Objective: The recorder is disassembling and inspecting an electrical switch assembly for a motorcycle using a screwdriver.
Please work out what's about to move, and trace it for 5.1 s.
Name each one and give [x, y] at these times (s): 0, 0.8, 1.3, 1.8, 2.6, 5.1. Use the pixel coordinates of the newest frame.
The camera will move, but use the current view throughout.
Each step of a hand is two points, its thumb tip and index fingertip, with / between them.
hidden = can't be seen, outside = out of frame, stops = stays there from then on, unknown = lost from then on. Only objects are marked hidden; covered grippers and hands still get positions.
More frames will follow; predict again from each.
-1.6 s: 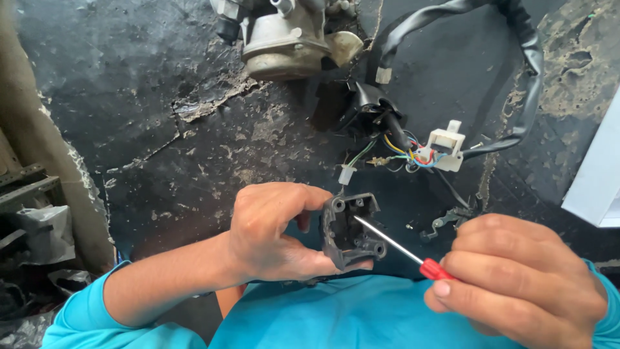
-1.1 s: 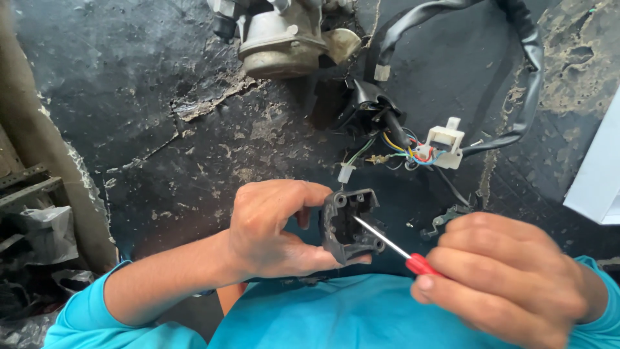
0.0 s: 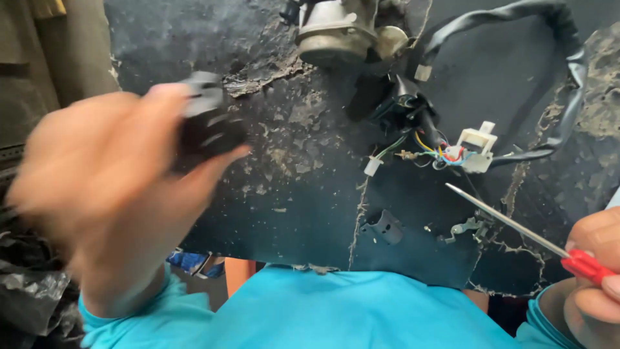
black plastic switch housing half: [206, 121] [344, 201] [332, 178] [339, 187] [350, 156] hidden
red-handled flat screwdriver: [547, 244] [500, 263] [504, 248] [550, 166] outside [590, 220]
handlebar switch assembly with wiring harness: [446, 131] [446, 131] [446, 131] [446, 131] [446, 131] [486, 133]
left hand: [247, 155]/[220, 122] [337, 226]/[334, 171] [327, 203]/[337, 149] [326, 208]/[351, 157] [350, 172]/[345, 118] [443, 194]/[439, 167]
right hand: [583, 305]/[598, 278] [529, 312]/[568, 292] [521, 281]/[548, 278] unknown

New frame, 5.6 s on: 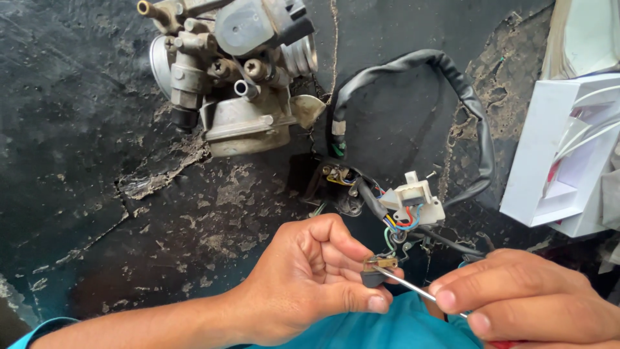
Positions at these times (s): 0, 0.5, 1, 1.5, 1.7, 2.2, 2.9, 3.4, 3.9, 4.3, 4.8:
red-handled flat screwdriver: [450, 307] [435, 303] [436, 302] [431, 298] [434, 296] [437, 289] [429, 283] [414, 282] [433, 304] [466, 274] [437, 227]
left hand: [373, 296]/[362, 259] [373, 294]/[359, 259] [373, 293]/[361, 261] [373, 293]/[364, 264] [373, 292]/[364, 265] [374, 289]/[366, 267] [376, 292]/[367, 268] [372, 286]/[364, 267] [365, 274]/[369, 257] [363, 259]/[379, 245] [354, 237]/[366, 211]
right hand: [482, 339]/[489, 318] [484, 342]/[482, 326] [480, 335]/[479, 318] [490, 338]/[487, 322] [496, 335]/[493, 320] [491, 329]/[480, 311] [498, 325]/[475, 302] [478, 327]/[461, 308] [496, 332]/[487, 319] [492, 307]/[502, 286] [438, 268]/[473, 252]

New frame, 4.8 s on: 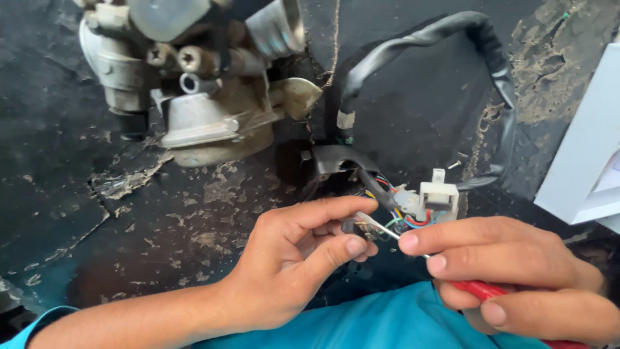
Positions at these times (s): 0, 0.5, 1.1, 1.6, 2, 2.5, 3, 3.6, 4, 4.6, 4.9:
red-handled flat screwdriver: [450, 276] [454, 283] [422, 280] [404, 272] [420, 248] [423, 244] [428, 236] [431, 237] [434, 233] [427, 243] [429, 249]
handlebar switch assembly with wiring harness: [397, 179] [382, 176] [377, 175] [370, 177] [372, 180] [368, 182] [370, 183] [371, 185] [372, 184] [371, 194] [373, 196]
left hand: [354, 244]/[373, 211] [339, 228]/[364, 204] [336, 227]/[350, 183] [332, 222]/[348, 196] [333, 228]/[350, 198] [332, 228]/[348, 196] [331, 230]/[349, 199] [333, 233]/[352, 201] [333, 233]/[351, 201] [336, 244]/[361, 218] [336, 244]/[359, 218]
right hand: [451, 296]/[500, 294] [456, 309]/[512, 301] [427, 308]/[460, 303] [411, 310]/[433, 306] [447, 264]/[469, 256] [486, 277]/[485, 271] [442, 252]/[463, 246] [448, 251]/[469, 240] [448, 250]/[479, 238] [452, 258]/[473, 251] [449, 257]/[471, 250]

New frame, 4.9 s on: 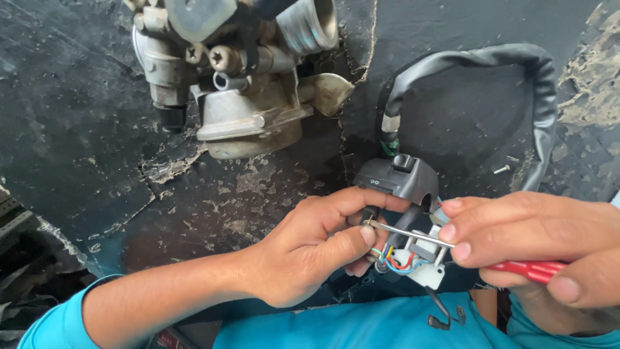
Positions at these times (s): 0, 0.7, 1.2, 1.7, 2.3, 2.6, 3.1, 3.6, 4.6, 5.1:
red-handled flat screwdriver: [480, 256] [482, 252] [499, 259] [483, 253] [538, 262] [540, 288] [574, 340] [497, 339] [474, 316] [460, 318]
handlebar switch assembly with wiring harness: [421, 189] [421, 192] [424, 187] [422, 188] [430, 193] [436, 192] [461, 199] [443, 193] [448, 180] [445, 175]
left hand: [374, 234]/[404, 210] [380, 239]/[406, 210] [376, 234]/[406, 201] [375, 234]/[404, 200] [377, 241]/[406, 214] [381, 244]/[403, 231] [387, 252]/[418, 254] [378, 248]/[421, 240] [378, 238]/[398, 223] [377, 236]/[395, 219]
right hand: [504, 268]/[532, 266] [565, 265]/[525, 264] [578, 261]/[519, 253] [571, 275]/[544, 280] [565, 278]/[563, 253] [559, 308]/[571, 282] outside/[616, 337] [522, 345]/[526, 336] [483, 321]/[490, 308] [477, 314]/[475, 312]

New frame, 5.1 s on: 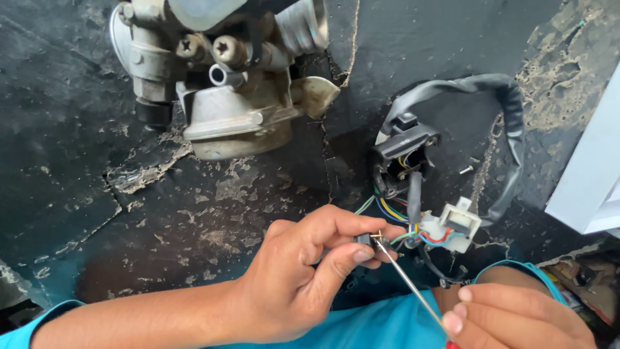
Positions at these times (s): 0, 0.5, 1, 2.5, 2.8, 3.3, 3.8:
red-handled flat screwdriver: [438, 320] [439, 313] [453, 326] [487, 339] outside outside [559, 343]
handlebar switch assembly with wiring harness: [421, 181] [427, 183] [432, 183] [426, 174] [427, 166] [443, 174] [432, 169]
left hand: [362, 244]/[377, 226] [361, 242]/[375, 223] [361, 241]/[374, 223] [343, 227]/[358, 208] [337, 227]/[353, 201] [347, 231]/[363, 205] [343, 234]/[358, 206]
right hand: [452, 314]/[452, 313] [435, 329]/[454, 307] outside outside outside outside outside

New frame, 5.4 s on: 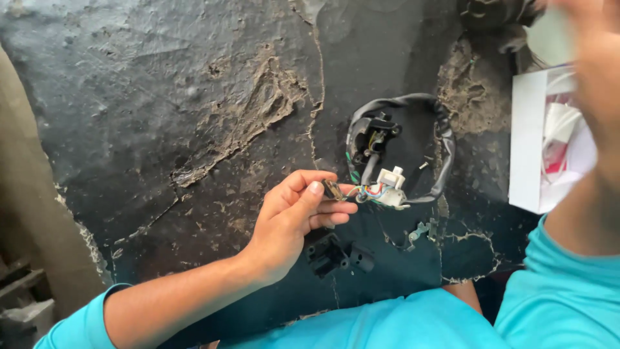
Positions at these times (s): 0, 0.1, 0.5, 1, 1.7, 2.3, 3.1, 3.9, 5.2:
handlebar switch assembly with wiring harness: [385, 157] [387, 155] [363, 149] [355, 145] [355, 147] [354, 146] [353, 147] [341, 135] [355, 170]
thin metal tool with long red handle: hidden hidden [376, 199] [366, 200] [367, 201] [366, 188] [382, 191] [363, 173] hidden
left hand: [316, 180]/[335, 176] [317, 180]/[336, 177] [307, 186]/[324, 182] [303, 182]/[320, 179] [306, 184]/[321, 180] [306, 185]/[320, 180] [307, 183]/[323, 182] [309, 184]/[316, 192] [302, 189]/[308, 208]

